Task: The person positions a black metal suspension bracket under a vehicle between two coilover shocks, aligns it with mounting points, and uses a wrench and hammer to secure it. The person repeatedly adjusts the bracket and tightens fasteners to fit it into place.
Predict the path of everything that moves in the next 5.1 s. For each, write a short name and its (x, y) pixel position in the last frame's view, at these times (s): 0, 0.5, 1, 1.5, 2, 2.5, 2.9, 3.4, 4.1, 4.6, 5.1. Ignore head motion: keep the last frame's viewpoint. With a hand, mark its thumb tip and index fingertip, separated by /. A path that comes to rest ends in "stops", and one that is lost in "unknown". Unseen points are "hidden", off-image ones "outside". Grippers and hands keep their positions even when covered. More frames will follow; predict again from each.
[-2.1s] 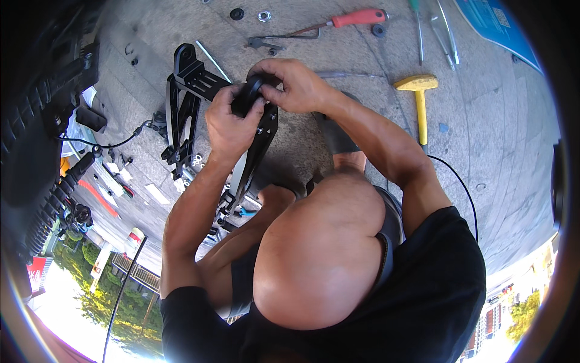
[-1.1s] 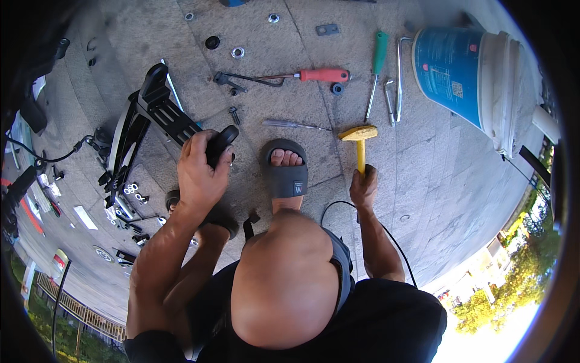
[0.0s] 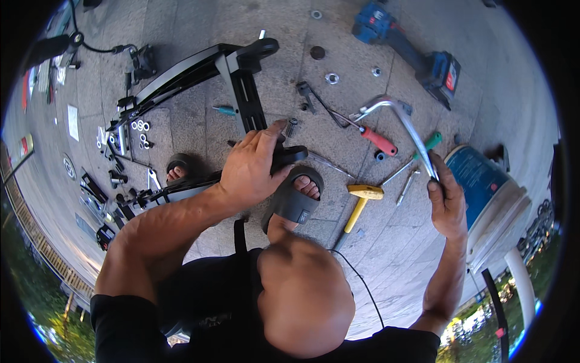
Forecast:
black U-shaped suspension bracket: (246, 98) (252, 99) (252, 103) (254, 104) (251, 109) (250, 117) (250, 117) (257, 138) (253, 100) (252, 111) (249, 110)
chrome L-shaped socket wrench: (410, 129) (337, 69) (346, 71) (338, 111) (410, 182) (404, 211) (405, 220) stops
round metal and rubber bushing: hidden hidden hidden (324, 24) (323, 6) outside outside (256, 105) (268, 138) (254, 171) (251, 165)
round metal and rubber bushing: hidden hidden hidden hidden hidden hidden hidden (291, 168) (326, 151) (274, 37) (276, 45)
left hand: (282, 166)/(281, 123) (294, 175)/(268, 107) (296, 181)/(274, 110) (297, 183)/(275, 114) (292, 181)/(294, 156) outside (308, 3)/outside (252, 118)/(259, 98) (260, 150)/(273, 124) (247, 183)/(261, 163) (243, 175)/(254, 151)
right hand: (436, 179)/(438, 154) (405, 115)/(380, 92) (421, 119)/(393, 95) (414, 133)/(385, 113) (394, 212)/(392, 215) (384, 221)/(384, 225) (311, 196)/(320, 170) (291, 176)/(285, 155) (326, 157)/(323, 137) (278, 40)/(270, 34) (266, 62)/(268, 45)

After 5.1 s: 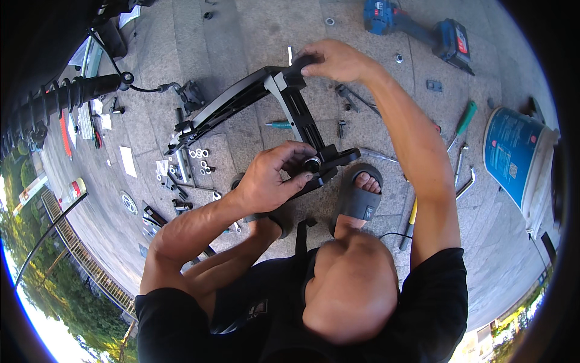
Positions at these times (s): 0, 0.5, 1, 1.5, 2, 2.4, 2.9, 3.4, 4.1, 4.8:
black U-shaped suspension bracket: (299, 118) (306, 121) (306, 121) (306, 121) (311, 127) (307, 124) (305, 125) (307, 124) stops
round metal and rubber bushing: (311, 166) (325, 149) (385, 154) (355, 172) (346, 170) (350, 163) (353, 162) (348, 165) (347, 162) hidden
round metal and rubber bushing: (306, 57) (310, 64) (315, 72) (309, 70) (278, 58) (289, 57) (296, 54) (294, 55) hidden hidden
left hand: (305, 176)/(311, 153) (320, 157)/(319, 134) (287, 53)/(284, 46) (308, 78)/(308, 63) (273, 58)/(281, 51) (282, 59)/(299, 55) (291, 58)/(305, 51) (296, 51)/(299, 48) (300, 52)/(299, 50) (295, 48)/(297, 47)
right hand: (301, 75)/(298, 59) (306, 67)/(306, 47) (382, 157)/(381, 141) (355, 181)/(358, 173) (339, 178)/(346, 162) (340, 167)/(352, 158) (343, 166)/(356, 158) (341, 170)/(355, 158) (343, 169)/(347, 145) (344, 161)/(345, 145)

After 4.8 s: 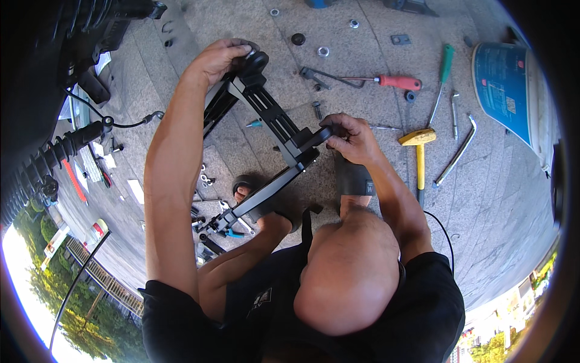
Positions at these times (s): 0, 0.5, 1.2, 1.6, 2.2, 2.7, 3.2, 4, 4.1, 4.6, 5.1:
left hand: (250, 48)/(253, 47) (255, 53)/(252, 50) (260, 70)/(254, 55) (262, 71)/(256, 56) (263, 76)/(254, 61) (264, 71)/(253, 58) (266, 72)/(254, 63) (267, 74)/(255, 64) (268, 75)/(256, 61) (202, 139)/(178, 109) (207, 138)/(204, 116)
right hand: (327, 141)/(323, 125) (328, 143)/(325, 127) (328, 145)/(324, 128) (331, 147)/(325, 129) (331, 149)/(328, 130) (333, 146)/(329, 128) (333, 144)/(329, 132) (337, 153)/(328, 129) (337, 157)/(328, 120) (310, 194)/(305, 173) (308, 186)/(300, 175)

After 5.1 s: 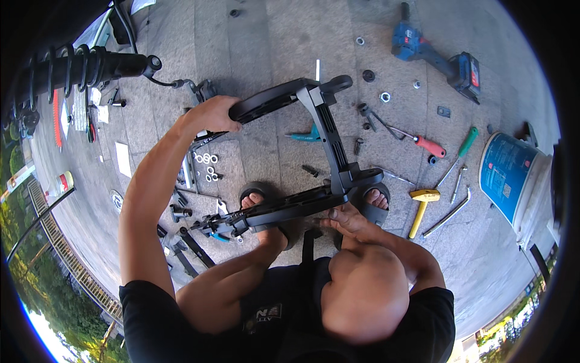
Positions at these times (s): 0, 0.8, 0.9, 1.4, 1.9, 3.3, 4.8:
black U-shaped suspension bracket: (330, 139) (330, 129) (334, 118) (314, 35) (266, 34) outside outside
left hand: (236, 130)/(237, 106) (241, 125)/(232, 109) (238, 126)/(229, 109) (238, 128)/(232, 118) (248, 138)/(242, 138) (209, 106)/(196, 92) (85, 58)/(94, 46)
right hand: (328, 213)/(317, 199) (345, 202)/(326, 185) (355, 194)/(332, 175) (391, 89)/(361, 91) (352, 129)/(357, 105) (327, 83)/(331, 77) (320, 47)/(329, 28)

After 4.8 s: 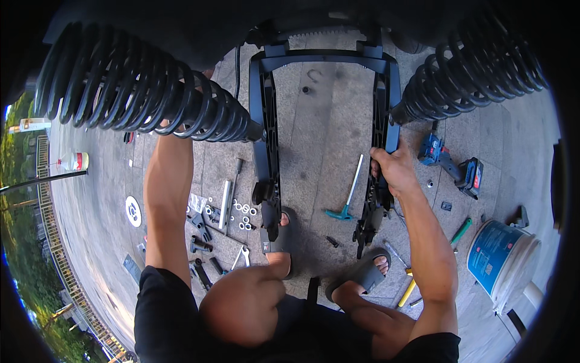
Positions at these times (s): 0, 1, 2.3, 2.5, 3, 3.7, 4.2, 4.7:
black U-shaped suspension bracket: (324, 56) (312, 48) (312, 41) stops
left hand: (167, 69)/(179, 62) (173, 54)/(182, 50) (180, 44)/(184, 40) (184, 40)/(188, 38) (206, 33)/(213, 34) (201, 34)/(207, 35) (199, 37)/(208, 36) (205, 37)/(212, 38)
right hand: (372, 151)/(380, 134) (364, 141)/(371, 131) (373, 134)/(377, 120) (371, 134)/(375, 120) (374, 134)/(378, 119) (373, 134)/(377, 118) (374, 134)/(376, 119) (368, 140)/(371, 128)

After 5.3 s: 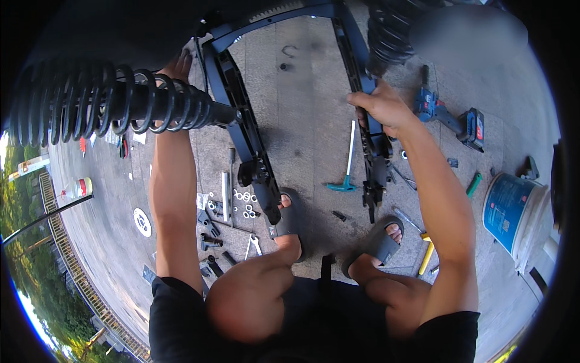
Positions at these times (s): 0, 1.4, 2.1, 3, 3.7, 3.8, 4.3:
black U-shaped suspension bracket: (272, 17) (273, 15) (287, 9) (287, 10) (288, 10) (288, 11) (284, 8)
silver metal spacer tube: hidden (302, 38) outside outside outside outside hidden
left hand: (158, 54)/(168, 49) (285, 81)/(275, 66) (268, 9)/outside outside outside stops
right hand: (347, 94)/(356, 90) (350, 87)/(357, 68) (351, 90)/(359, 76) (350, 88)/(357, 86) (350, 88)/(357, 87) (350, 90)/(356, 90) (357, 89)/(363, 74)

